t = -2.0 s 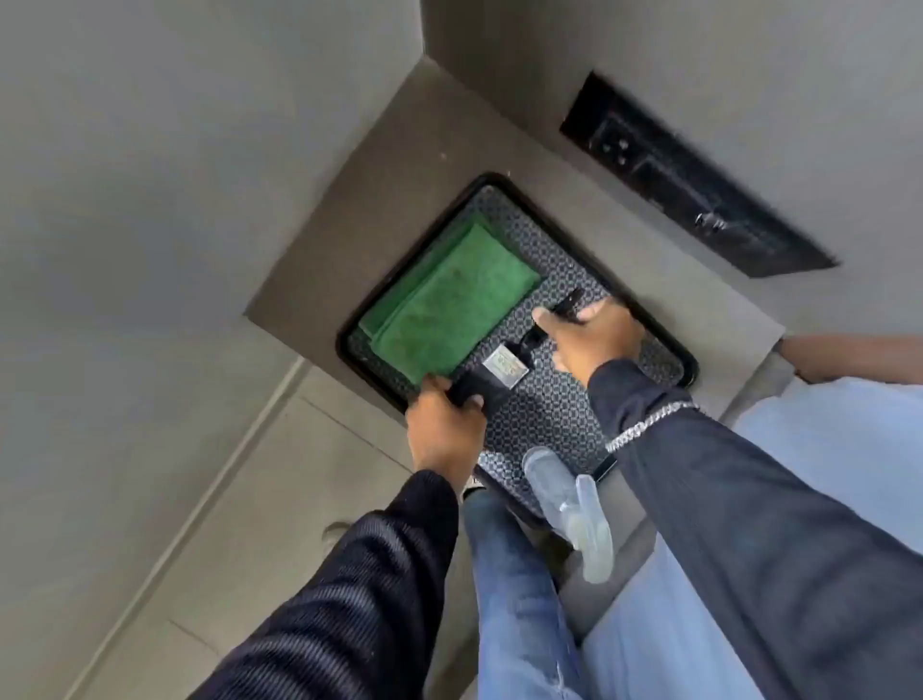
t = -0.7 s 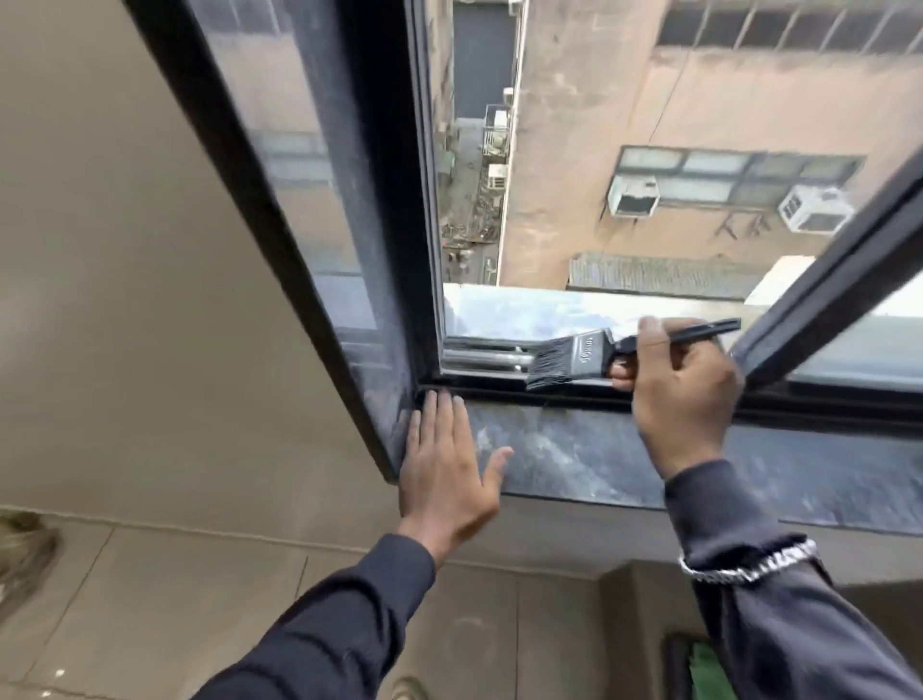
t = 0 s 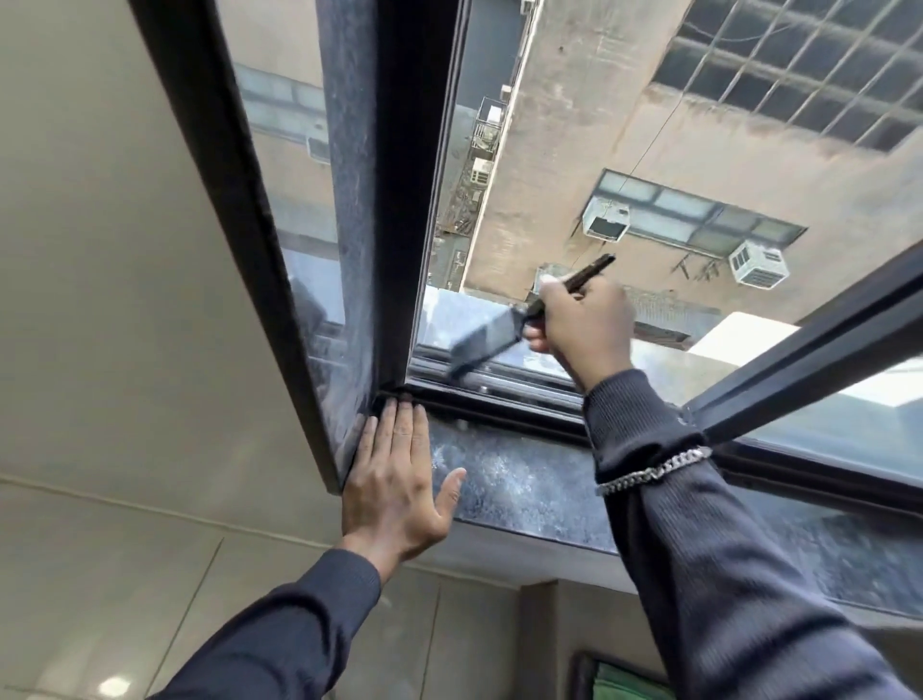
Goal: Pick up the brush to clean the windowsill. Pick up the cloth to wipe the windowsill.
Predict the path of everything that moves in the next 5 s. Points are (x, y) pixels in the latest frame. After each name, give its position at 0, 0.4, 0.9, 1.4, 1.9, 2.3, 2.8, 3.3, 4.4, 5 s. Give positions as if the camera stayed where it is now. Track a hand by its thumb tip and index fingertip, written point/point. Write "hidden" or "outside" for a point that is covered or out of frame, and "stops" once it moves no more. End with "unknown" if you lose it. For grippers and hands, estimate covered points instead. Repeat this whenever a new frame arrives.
black paintbrush with metal band: (505, 329) (602, 375) (606, 334) (594, 394) (783, 512) (825, 543) stops
folded green cloth: (627, 686) (627, 686) (627, 686) (627, 686) (627, 686) (627, 686) (627, 686) outside (516, 396) (488, 392)
left hand: (455, 468)/(411, 416) (454, 465)/(411, 413) (457, 466)/(413, 411) (456, 465)/(409, 411) (731, 504)/(704, 480) (786, 546)/(785, 547) outside outside (426, 468)/(414, 432) (438, 468)/(416, 440)
right hand: (546, 280)/(540, 304) (602, 307)/(607, 325) (607, 314)/(613, 319) (609, 340)/(609, 353) (893, 530)/(882, 550) (882, 567)/(903, 578) outside outside (467, 402)/(466, 365) (467, 406)/(466, 357)

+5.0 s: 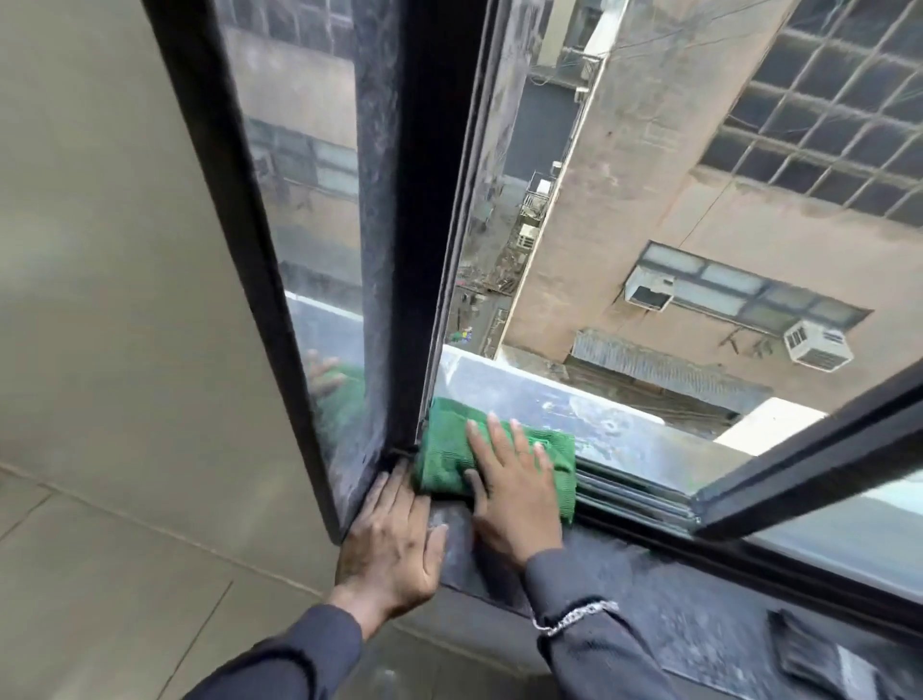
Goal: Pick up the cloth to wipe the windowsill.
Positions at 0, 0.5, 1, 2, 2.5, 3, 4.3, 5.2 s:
folded green cloth: (496, 459) (532, 533) (661, 615) (585, 596) (493, 567) (437, 551) (520, 670) outside
left hand: (436, 530)/(419, 499) (437, 532)/(419, 485) (448, 529)/(421, 477) (450, 531)/(423, 472) (551, 604)/(544, 525) (465, 603)/(459, 534) (520, 690)/(524, 671) outside
right hand: (471, 471)/(475, 423) (513, 531)/(530, 483) (625, 576)/(654, 550) (534, 549)/(557, 514) (601, 564)/(596, 525) (596, 586)/(610, 537) outside/(567, 640) outside

